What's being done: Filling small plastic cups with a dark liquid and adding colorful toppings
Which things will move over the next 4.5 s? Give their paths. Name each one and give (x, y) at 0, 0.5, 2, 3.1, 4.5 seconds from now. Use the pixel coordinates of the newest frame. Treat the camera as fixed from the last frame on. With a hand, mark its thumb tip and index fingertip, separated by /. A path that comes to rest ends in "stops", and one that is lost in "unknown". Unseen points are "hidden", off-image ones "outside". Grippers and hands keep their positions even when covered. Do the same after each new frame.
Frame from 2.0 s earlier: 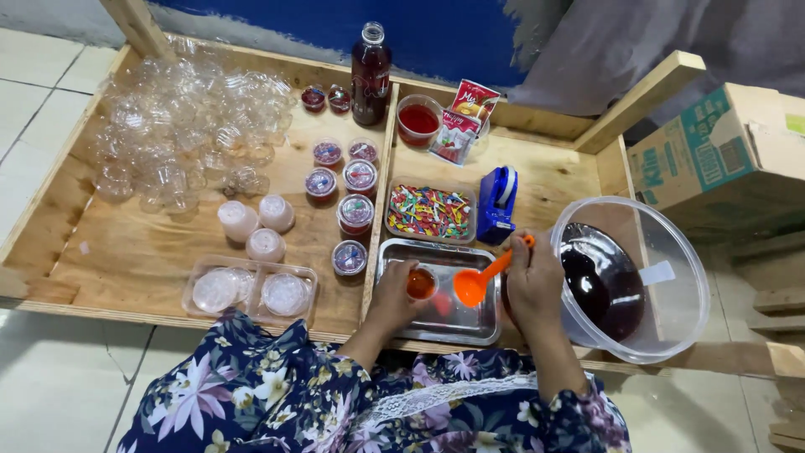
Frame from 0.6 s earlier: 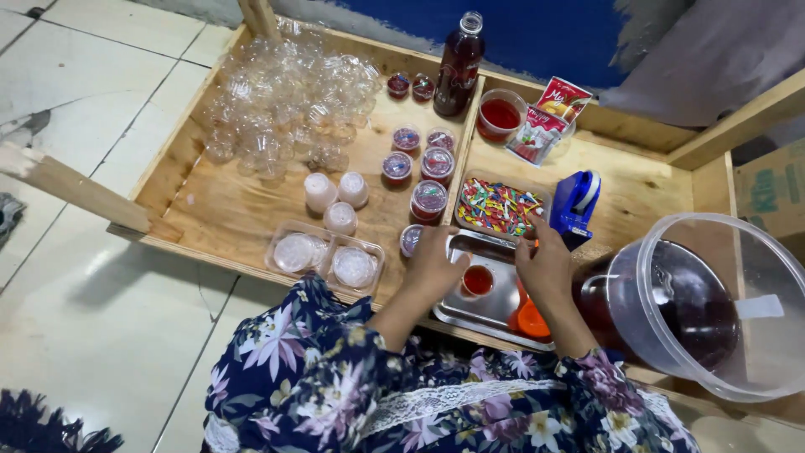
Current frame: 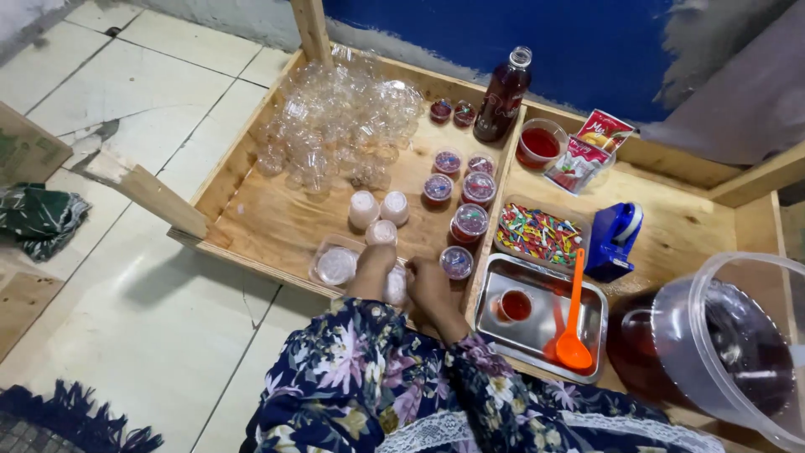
small plastic cup of red liquid: (513, 307) (513, 307) (505, 310) (530, 298) (528, 296)
clear round plastic lid: hidden hidden (505, 305) (529, 293) (526, 291)
left hand: (387, 253)/(381, 256) (389, 254)/(382, 254) (499, 309)/(493, 302) (533, 300)/(522, 284) (530, 298)/(522, 287)
right hand: (407, 272)/(404, 265) (401, 268)/(406, 255) (513, 306)/(518, 296) (534, 285)/(533, 279) (536, 282)/(533, 269)

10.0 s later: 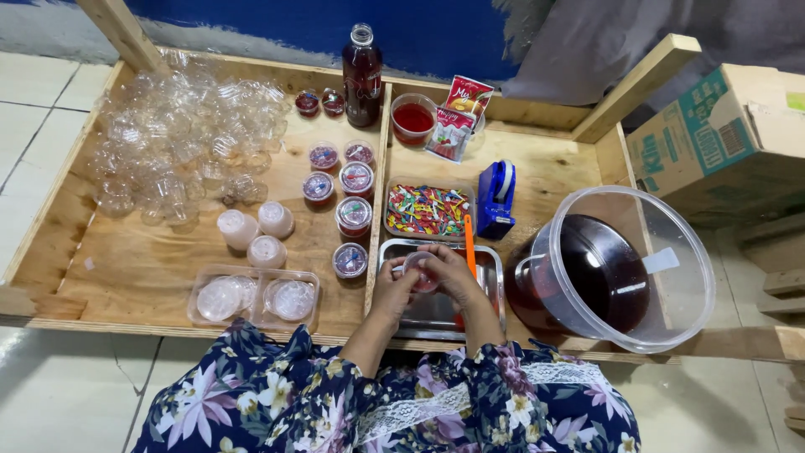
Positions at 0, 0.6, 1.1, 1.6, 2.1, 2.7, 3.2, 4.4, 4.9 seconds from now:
clear round plastic lid: (421, 269) (420, 262) (421, 271) (420, 278) (417, 284) stops
tiny green plastic spoon: hidden hidden hidden hidden hidden hidden hidden (429, 256) (423, 277)
left hand: (421, 273)/(411, 262) (426, 270)/(407, 265) (425, 273)/(414, 268) (418, 287)/(408, 276) (418, 292)/(409, 278) (414, 281)/(402, 258) (402, 192)/(407, 192) (422, 263)/(423, 259) (415, 290)/(415, 281)
right hand: (419, 261)/(417, 250) (423, 257)/(422, 249) (420, 263)/(418, 249) (416, 272)/(419, 263) (416, 281)/(420, 274) (434, 261)/(439, 256) (421, 207)/(422, 203) (435, 257)/(437, 252) (425, 282)/(425, 278)

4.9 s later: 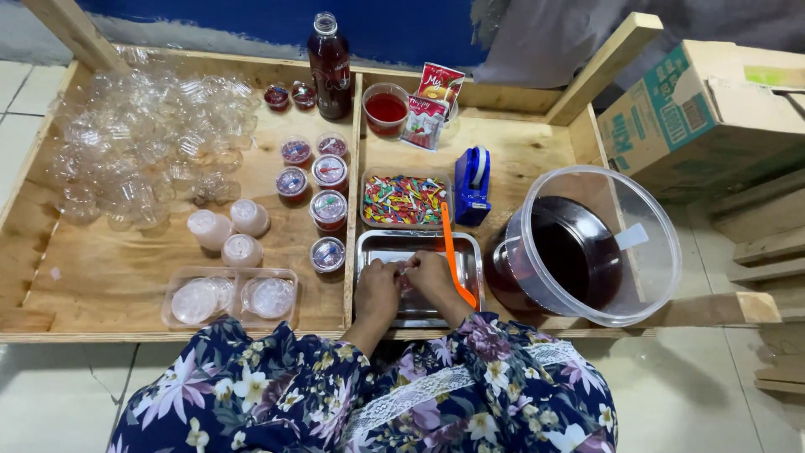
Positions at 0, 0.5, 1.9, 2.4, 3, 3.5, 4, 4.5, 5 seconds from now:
strip of clear tape: hidden hidden hidden hidden hidden hidden (437, 229) (410, 266) (402, 265)
left hand: (398, 280)/(397, 270) (394, 277)/(392, 268) (470, 205)/(479, 214) (464, 209)/(472, 212) (475, 205)/(484, 215) (475, 209)/(479, 226) (426, 231)/(429, 226) (405, 270)/(406, 269) (401, 274)/(401, 272)
right hand: (409, 271)/(408, 267) (411, 267)/(406, 263) (484, 201)/(483, 203) (485, 214)/(484, 217) (476, 221)/(475, 228) (472, 224)/(470, 229) (446, 224)/(442, 221) (407, 259)/(409, 257) (402, 260)/(402, 254)

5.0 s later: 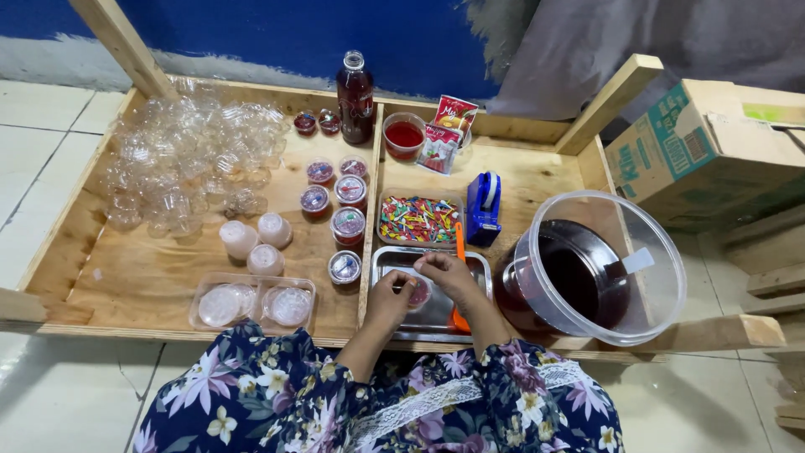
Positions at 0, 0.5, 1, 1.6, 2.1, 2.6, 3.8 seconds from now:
clear round plastic lid: (416, 291) (416, 291) (410, 287) (412, 287) (414, 283) (414, 277) (412, 275)
left hand: (412, 282)/(413, 281) (402, 287)/(397, 283) (409, 295)/(396, 281) (417, 297)/(413, 285) (415, 291)/(414, 275) (408, 276)/(402, 273) (413, 273)/(407, 272)
right hand: (414, 267)/(415, 262) (420, 279)/(420, 274) (411, 284)/(412, 282) (405, 290)/(407, 275) (412, 269)/(412, 268) (406, 284)/(409, 263) (411, 271)/(411, 265)

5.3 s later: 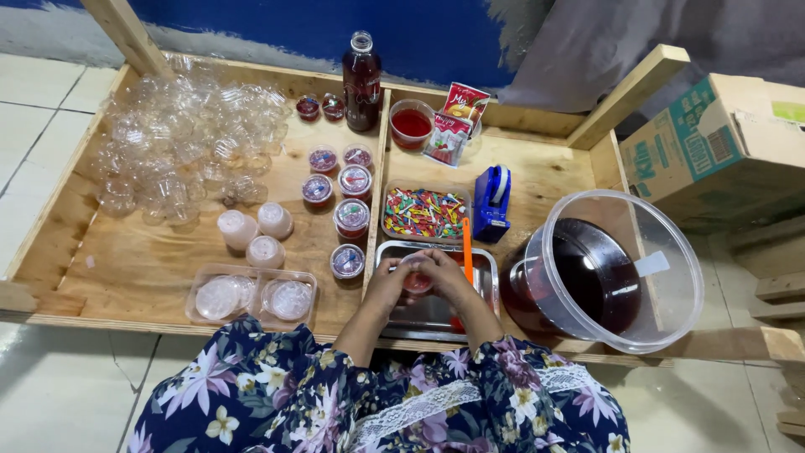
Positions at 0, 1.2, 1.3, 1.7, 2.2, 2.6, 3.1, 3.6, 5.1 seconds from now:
small plastic cup of red liquid: (418, 278) (419, 281) (420, 283) (406, 291) (363, 257) (307, 214) (301, 216) (303, 219) (304, 226)
clear round plastic lid: (416, 267) (419, 276) (419, 278) (405, 283) (362, 252) (306, 209) (299, 213) (301, 216) (303, 222)
tiny green plastic spoon: hidden (422, 275) (421, 276) (407, 282) (366, 249) (312, 207) hidden hidden (304, 221)
strip of clear tape: (416, 262) (419, 274) (419, 275) (406, 281) (363, 250) (310, 207) hidden hidden (303, 222)
left hand: (419, 264)/(408, 265) (418, 276)/(409, 269) (416, 274)/(410, 268) (405, 277)/(398, 275) (361, 260)/(354, 249) (311, 220)/(303, 211) (308, 222)/(302, 215) (311, 236)/(309, 222) (251, 221)/(249, 236)
right hand: (413, 266)/(413, 256) (418, 262)/(417, 259) (418, 261)/(416, 260) (397, 295)/(395, 265) (372, 246)/(369, 233) (319, 201)/(318, 199) (299, 205)/(302, 202) (304, 210)/(306, 208) (271, 241)/(257, 231)

